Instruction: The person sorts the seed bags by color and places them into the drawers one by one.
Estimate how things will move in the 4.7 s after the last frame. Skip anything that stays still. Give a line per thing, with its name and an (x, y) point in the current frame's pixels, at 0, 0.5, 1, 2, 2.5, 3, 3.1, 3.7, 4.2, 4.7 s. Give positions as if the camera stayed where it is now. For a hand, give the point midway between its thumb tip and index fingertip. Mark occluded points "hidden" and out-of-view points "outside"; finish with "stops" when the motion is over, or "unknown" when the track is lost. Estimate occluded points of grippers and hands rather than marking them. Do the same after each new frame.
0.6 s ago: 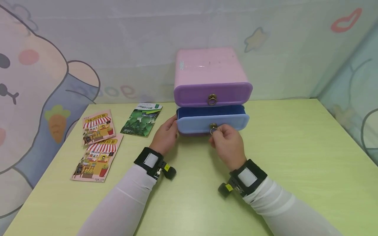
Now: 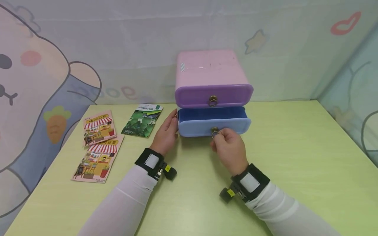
right hand: (219, 136) (220, 140) (221, 143) stops

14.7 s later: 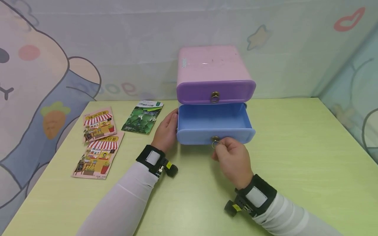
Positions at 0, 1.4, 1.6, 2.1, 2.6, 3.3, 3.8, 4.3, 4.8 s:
right hand: (221, 147) (225, 152) (224, 152) (225, 153) (223, 155) (224, 158) (223, 158) (222, 158) (221, 155)

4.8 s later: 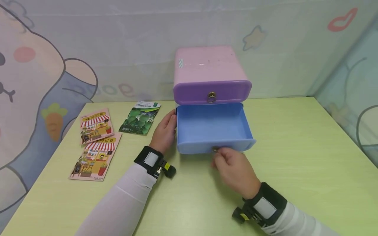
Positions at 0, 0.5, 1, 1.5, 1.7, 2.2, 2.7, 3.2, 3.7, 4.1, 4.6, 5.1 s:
pink seed packet: (96, 157) (96, 157) (96, 157) (96, 157) (96, 157) (97, 162) (99, 161) (107, 160) (115, 150) (134, 149) (168, 147) (184, 149)
left hand: (182, 112) (182, 112) (177, 115) (126, 126) (111, 138) (105, 151) (110, 146) (115, 144) (119, 133) (131, 125) (150, 123) (165, 124)

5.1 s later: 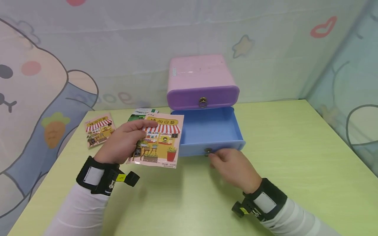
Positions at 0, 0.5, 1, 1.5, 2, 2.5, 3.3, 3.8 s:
blue plastic drawer: (207, 135) (208, 135) (211, 135) (215, 135) (220, 136) (222, 136) (222, 136) hidden
pink seed packet: (156, 140) (171, 139) (181, 138) (189, 135) (196, 128) (198, 127) (198, 126) hidden
left hand: (160, 128) (172, 126) (182, 125) (188, 124) (192, 121) stops

